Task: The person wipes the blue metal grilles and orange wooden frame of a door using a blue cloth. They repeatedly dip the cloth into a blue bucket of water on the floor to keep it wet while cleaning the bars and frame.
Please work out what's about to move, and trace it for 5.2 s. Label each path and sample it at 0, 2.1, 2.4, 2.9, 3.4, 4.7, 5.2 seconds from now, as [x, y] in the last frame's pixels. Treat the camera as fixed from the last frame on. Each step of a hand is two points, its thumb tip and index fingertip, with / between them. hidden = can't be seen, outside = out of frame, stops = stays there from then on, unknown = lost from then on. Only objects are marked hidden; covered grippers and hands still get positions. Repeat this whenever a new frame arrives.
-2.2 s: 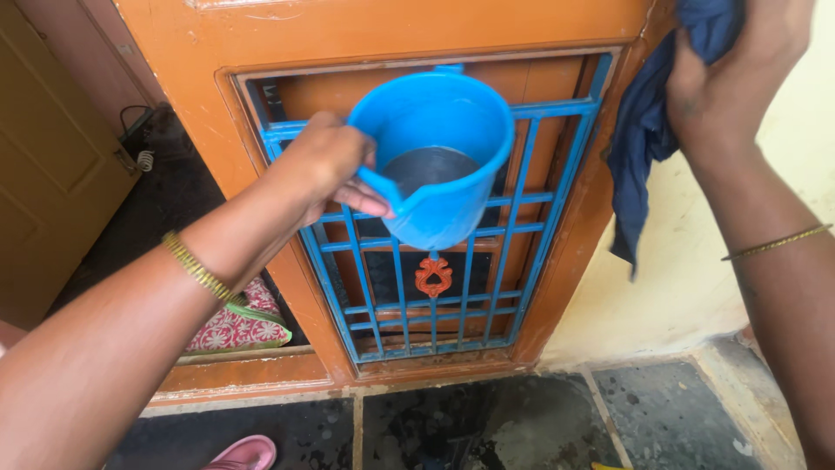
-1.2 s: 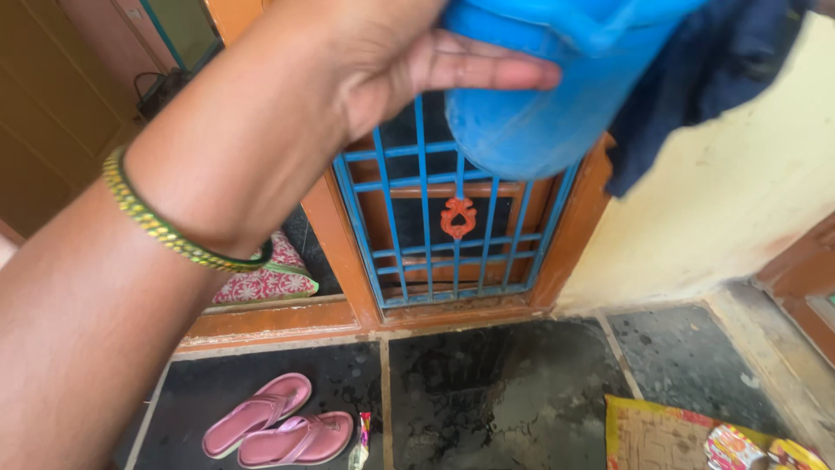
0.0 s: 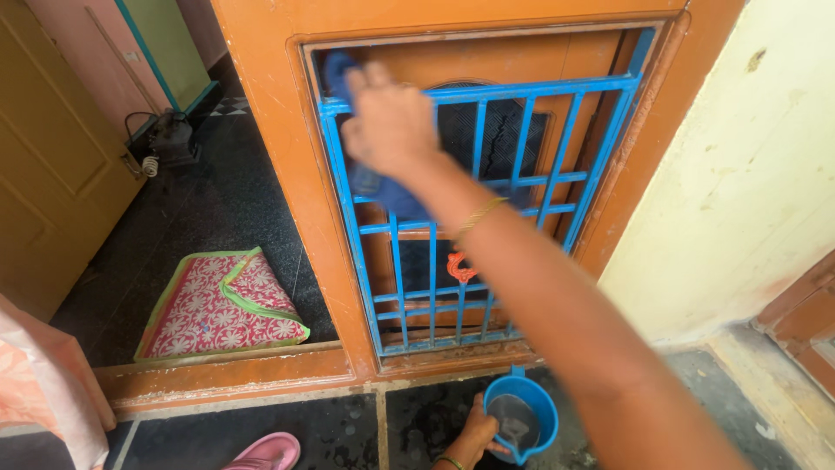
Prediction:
blue plastic water jug: [519, 416] [502, 421] stops
dark blue cloth: [381, 176] [329, 123] [495, 123] [550, 112] [361, 181] [399, 228] [431, 237]
left hand: [495, 424]/[489, 388] [307, 116]/[231, 86] [312, 117]/[235, 86] [310, 120]/[229, 90] [318, 132]/[238, 101] [316, 153]/[343, 112] [432, 150]/[431, 103]
right hand: [377, 120]/[374, 81] [281, 62]/outside [500, 27]/outside [483, 36]/outside [377, 217]/[357, 192] [435, 239]/[416, 229] [440, 246]/[428, 225]

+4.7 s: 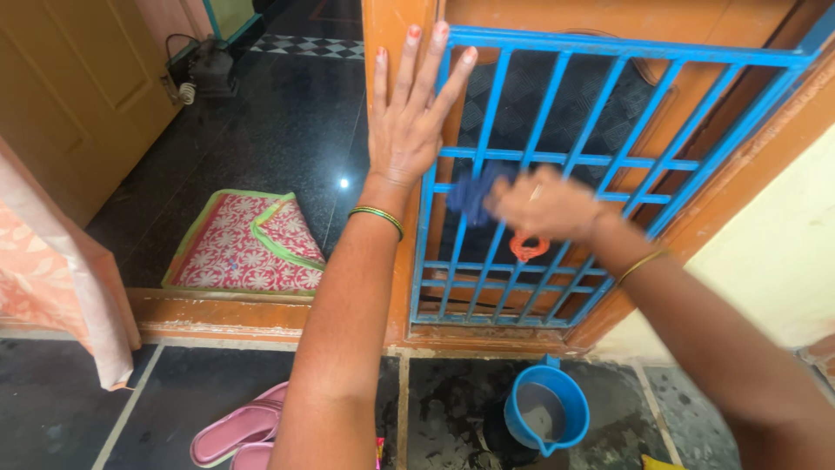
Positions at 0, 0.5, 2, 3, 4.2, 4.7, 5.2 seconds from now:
dark blue cloth: [478, 195] [507, 210] [553, 176] [553, 250] [567, 251] [563, 255] [648, 224]
left hand: [418, 92]/[469, 46] [551, 109]/[569, 51] [593, 55]/[557, 25] [580, 56]/[556, 37] [586, 50]/[563, 32] [586, 55]/[563, 34] [672, 65]/[620, 35]
right hand: [517, 212]/[496, 199] [514, 222]/[508, 196] [557, 210]/[557, 171] [584, 185]/[604, 190] [590, 177]/[615, 182] [585, 185]/[613, 181] [684, 119]/[725, 111]

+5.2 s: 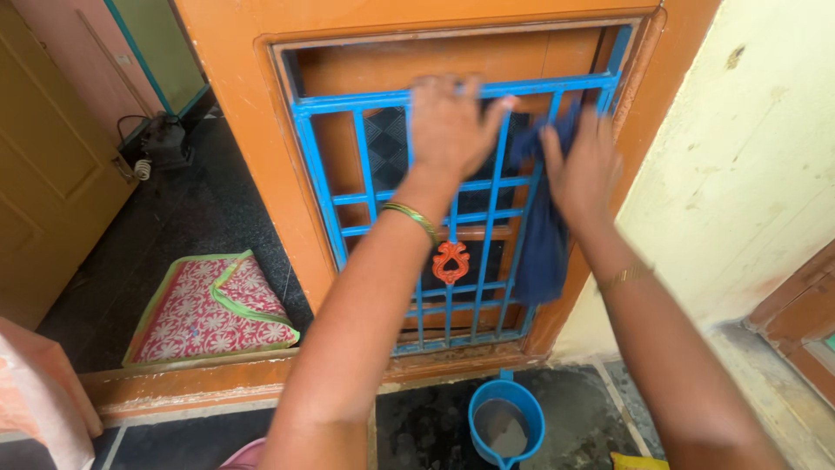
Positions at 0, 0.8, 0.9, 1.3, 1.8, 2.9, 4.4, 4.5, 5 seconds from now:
dark blue cloth: [541, 228] [530, 282] [529, 260] [528, 212] [568, 225] [589, 98] [536, 283] [536, 268] [520, 277]
left hand: [511, 93]/[469, 73] [520, 86]/[499, 71] [522, 90]/[500, 75] [520, 88]/[498, 70] [526, 86]/[502, 68] [523, 83]/[501, 68] stops
right hand: [547, 132]/[579, 119] [517, 232]/[538, 224] [524, 202]/[545, 196] [543, 123]/[580, 103] [587, 166]/[591, 140] [624, 78]/[620, 48] [539, 301]/[530, 279] [543, 291]/[531, 265] [529, 297]/[517, 264]

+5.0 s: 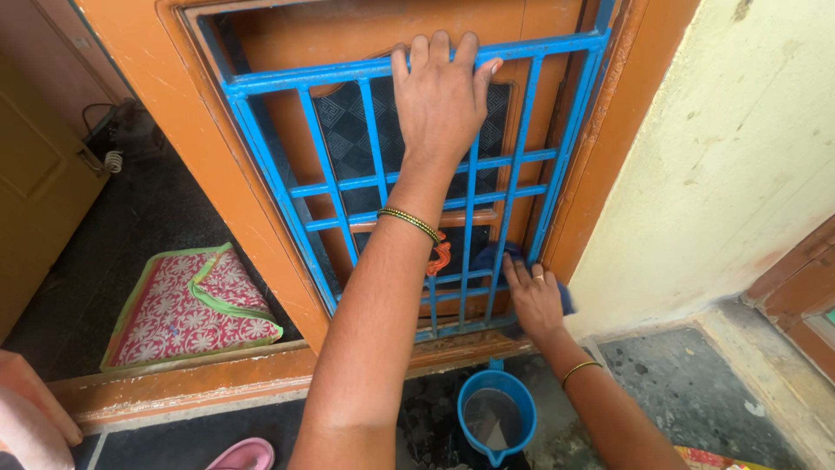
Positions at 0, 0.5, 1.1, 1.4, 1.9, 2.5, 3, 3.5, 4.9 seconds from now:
dark blue cloth: [506, 268] [477, 313] [403, 127] [417, 198] [365, 138] [342, 130] [376, 298] [320, 124] [258, 77]
left hand: [496, 61]/[470, 44] [455, 165]/[500, 109] [436, 158]/[406, 118] [424, 225]/[415, 192] [380, 130]/[355, 112] [337, 127]/[290, 102] [366, 299]/[366, 286] [295, 124]/[284, 99] [98, 47]/outside
right hand: [517, 288]/[503, 254] [493, 288]/[509, 255] [450, 61]/[459, 51] [450, 50]/[465, 67] [453, 46]/[470, 64] [457, 49]/[472, 68] [460, 56]/[470, 69] [466, 56]/[474, 69] [215, 135]/[177, 86]

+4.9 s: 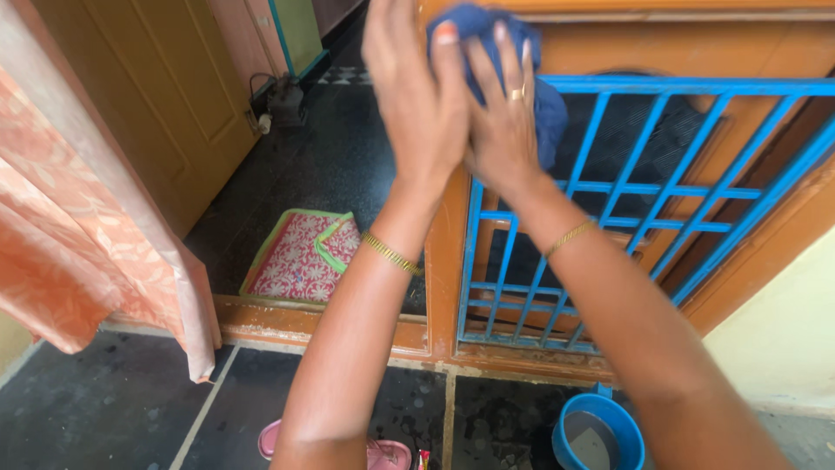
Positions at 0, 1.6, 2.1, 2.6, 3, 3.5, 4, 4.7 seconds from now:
dark blue cloth: [515, 72] [478, 357] [479, 351] [486, 295] [489, 226] [481, 268] [502, 208] [492, 253]
right hand: [456, 116]/[449, 70] [454, 377]/[451, 366] [451, 371]/[442, 358] [486, 300]/[475, 286] [479, 255]/[477, 222] [484, 297]/[476, 266] [511, 220]/[536, 197] [502, 238]/[523, 239]

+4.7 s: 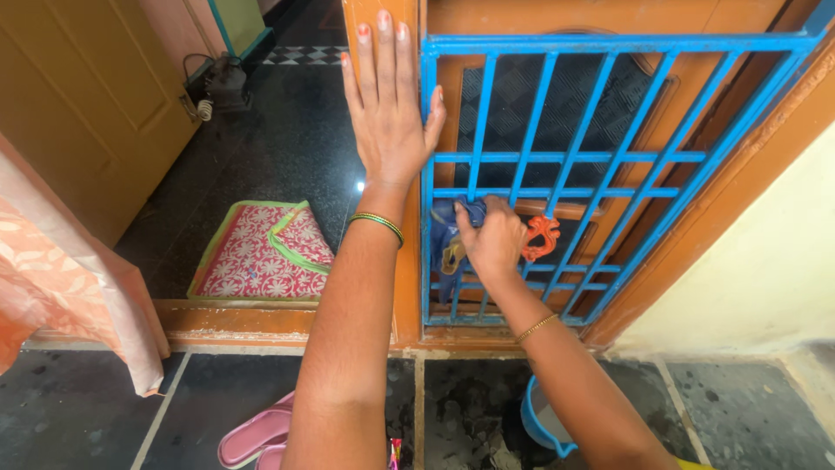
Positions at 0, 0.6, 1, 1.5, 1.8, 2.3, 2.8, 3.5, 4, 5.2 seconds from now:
dark blue cloth: [453, 235] [497, 274] [486, 267] [535, 123] [501, 195] [493, 140] [446, 252] [596, 71] [589, 51] outside
left hand: [435, 86]/[399, 31] [435, 86]/[401, 30] [431, 92]/[399, 37] [435, 92]/[403, 38] [434, 95]/[402, 44] [422, 96]/[403, 45] [411, 99]/[407, 47] [438, 96]/[403, 48] [434, 111]/[403, 48] [435, 119]/[406, 56]
right hand: [462, 218]/[483, 219] [500, 249]/[517, 250] [487, 252]/[505, 252] [536, 106]/[569, 106] [504, 190]/[530, 176] [486, 146]/[522, 105] [451, 264]/[436, 238] [619, 72]/[650, 35] [557, 71]/[558, 29] [474, 31]/[466, 0]

